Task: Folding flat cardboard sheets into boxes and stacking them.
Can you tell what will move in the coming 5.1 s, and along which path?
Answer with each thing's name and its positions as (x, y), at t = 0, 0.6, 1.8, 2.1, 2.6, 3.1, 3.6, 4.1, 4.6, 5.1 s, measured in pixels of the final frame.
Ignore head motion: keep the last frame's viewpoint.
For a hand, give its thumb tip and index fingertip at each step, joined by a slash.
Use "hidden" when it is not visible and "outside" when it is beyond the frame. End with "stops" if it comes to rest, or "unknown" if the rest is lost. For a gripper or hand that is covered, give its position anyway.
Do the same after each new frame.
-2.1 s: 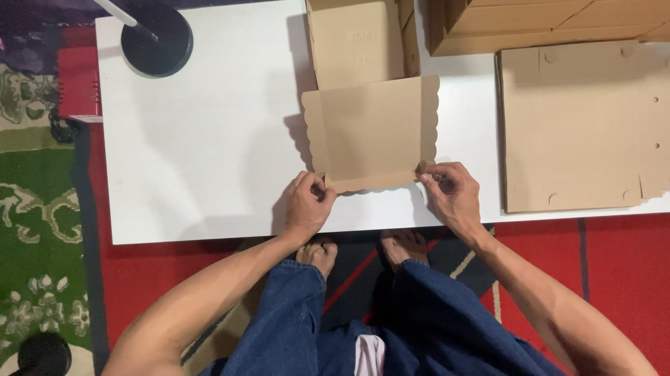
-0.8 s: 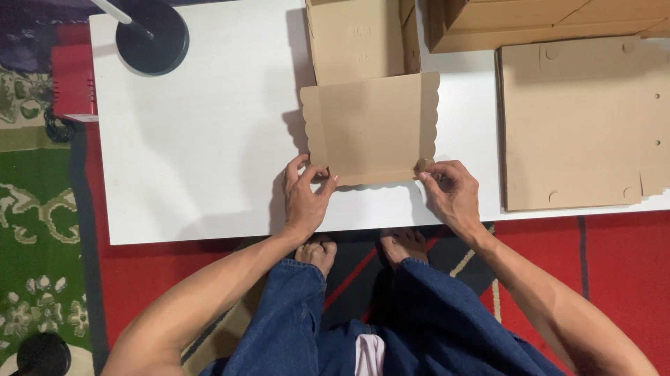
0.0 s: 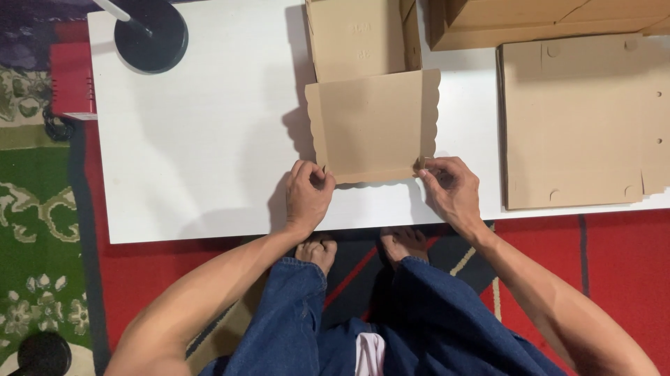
brown cardboard box with scalloped lid: (370, 86) (371, 89) (349, 105) stops
left hand: (328, 175)/(320, 181) (322, 174)/(315, 175) (355, 214)/(356, 195) (354, 208)/(355, 200) (355, 204)/(353, 198) stops
right hand: (420, 170)/(424, 163) (411, 179)/(415, 176) (360, 207)/(364, 212) (363, 208)/(375, 199) (360, 203)/(376, 193) (365, 205)/(376, 196) stops

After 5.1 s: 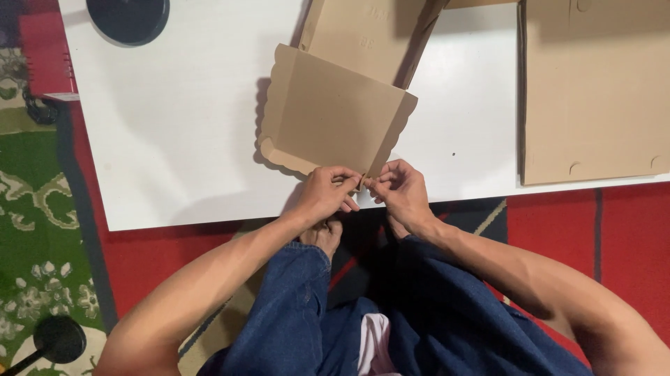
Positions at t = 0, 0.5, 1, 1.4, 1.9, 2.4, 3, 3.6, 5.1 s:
right hand: (366, 184)/(377, 176) (373, 190)/(378, 178) (373, 189)/(378, 178) (371, 190)/(378, 179) (374, 190)/(378, 178) (374, 190)/(376, 178) (378, 194)/(376, 179) (373, 191)/(374, 182) (370, 190)/(372, 184)

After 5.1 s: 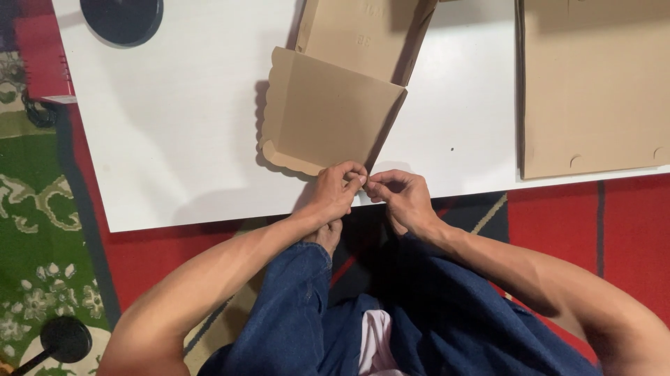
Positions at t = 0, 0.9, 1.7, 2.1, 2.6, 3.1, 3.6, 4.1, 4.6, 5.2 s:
brown cardboard box with scalloped lid: (341, 74) (344, 72) (351, 68) (359, 65) (370, 65) stops
left hand: (360, 179)/(364, 177) (363, 179)/(365, 176) (356, 176)/(359, 170) (316, 154)/(295, 138) (330, 161)/(331, 154) (353, 173)/(356, 158) (354, 176)/(358, 166) (360, 177)/(357, 166) stops
right hand: (368, 187)/(370, 181) (366, 186)/(371, 179) (380, 178)/(388, 176) (405, 164)/(411, 163) (430, 148)/(438, 129) (370, 191)/(372, 173) (368, 178)/(371, 175) (369, 177)/(374, 176) (369, 177)/(377, 176) (368, 179)/(377, 182)

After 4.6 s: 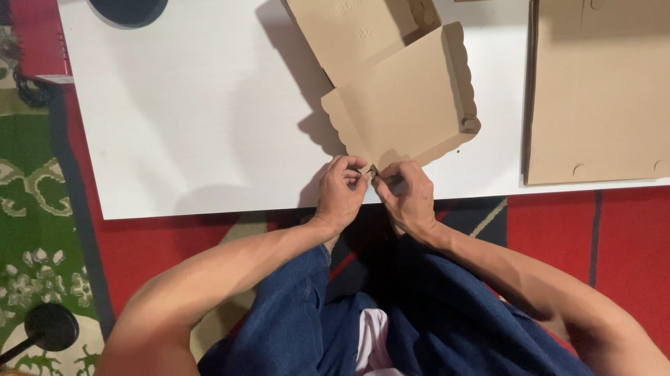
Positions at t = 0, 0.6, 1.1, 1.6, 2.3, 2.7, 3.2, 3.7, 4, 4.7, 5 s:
left hand: (365, 178)/(364, 166) (367, 175)/(364, 164) (368, 175)/(364, 168) (369, 173)/(363, 166) (368, 172)/(361, 165) (370, 174)/(363, 167) (374, 179)/(369, 166) (374, 188)/(380, 162) (374, 187)/(380, 162) (374, 183)/(380, 167) (374, 181)/(378, 169)
right hand: (376, 180)/(384, 179) (375, 182)/(384, 185) (377, 181)/(384, 184) (378, 182)/(381, 182) (385, 182)/(376, 176) (384, 176)/(379, 171) (387, 174)/(380, 170) (389, 173)/(380, 167) (390, 171)/(380, 167) (387, 171)/(386, 162) (385, 174)/(382, 167)

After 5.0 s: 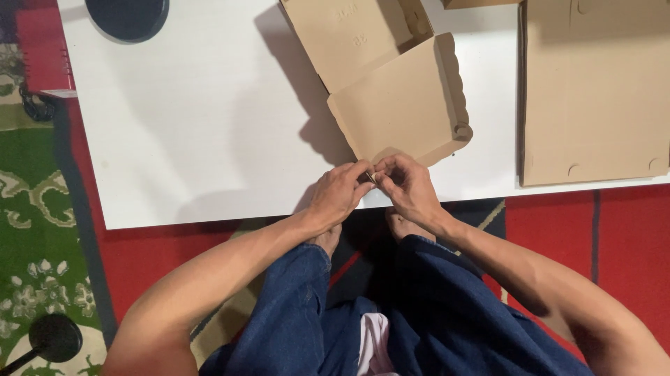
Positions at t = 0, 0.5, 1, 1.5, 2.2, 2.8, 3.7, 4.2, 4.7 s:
brown cardboard box with scalloped lid: (383, 70) (382, 72) (382, 82) (380, 79) (378, 86) (378, 89) (377, 89) (342, 95) (333, 122)
left hand: (369, 185)/(371, 174) (367, 186)/(370, 176) (377, 185)/(383, 182) (370, 186)/(378, 177) (373, 188)/(375, 189) (383, 192)/(378, 194) (323, 149)/(324, 115) (322, 162)/(326, 157) (363, 177)/(365, 158)
right hand: (378, 177)/(375, 171) (379, 179)/(378, 172) (379, 186)/(378, 167) (381, 186)/(376, 169) (384, 191)/(380, 176) (384, 198)/(383, 185) (404, 196)/(404, 189) (434, 164)/(435, 139) (368, 190)/(391, 155)

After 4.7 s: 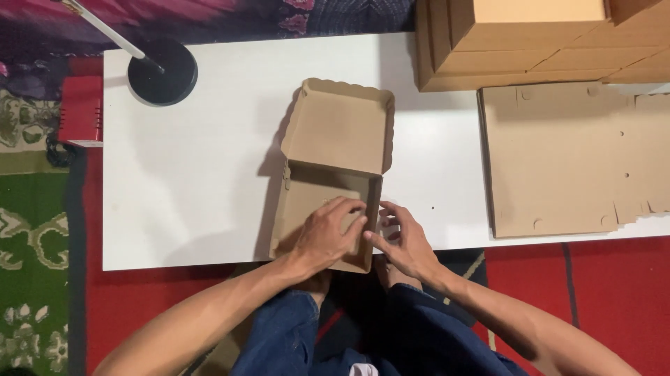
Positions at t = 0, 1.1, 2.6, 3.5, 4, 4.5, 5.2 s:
brown cardboard box with scalloped lid: (334, 174) (348, 165) (348, 188) (346, 201) (342, 199) (346, 194) (349, 192)
left hand: (360, 218)/(362, 204) (295, 145)/(294, 152) (298, 158)/(301, 144) (278, 166)/(301, 147) (303, 203)/(280, 192) (309, 223)/(290, 219) (314, 217)/(289, 209)
right hand: (364, 232)/(383, 206) (398, 147)/(406, 147) (402, 162)/(396, 147) (412, 169)/(393, 153) (385, 225)/(410, 191) (382, 234)/(393, 231) (383, 232)/(397, 227)

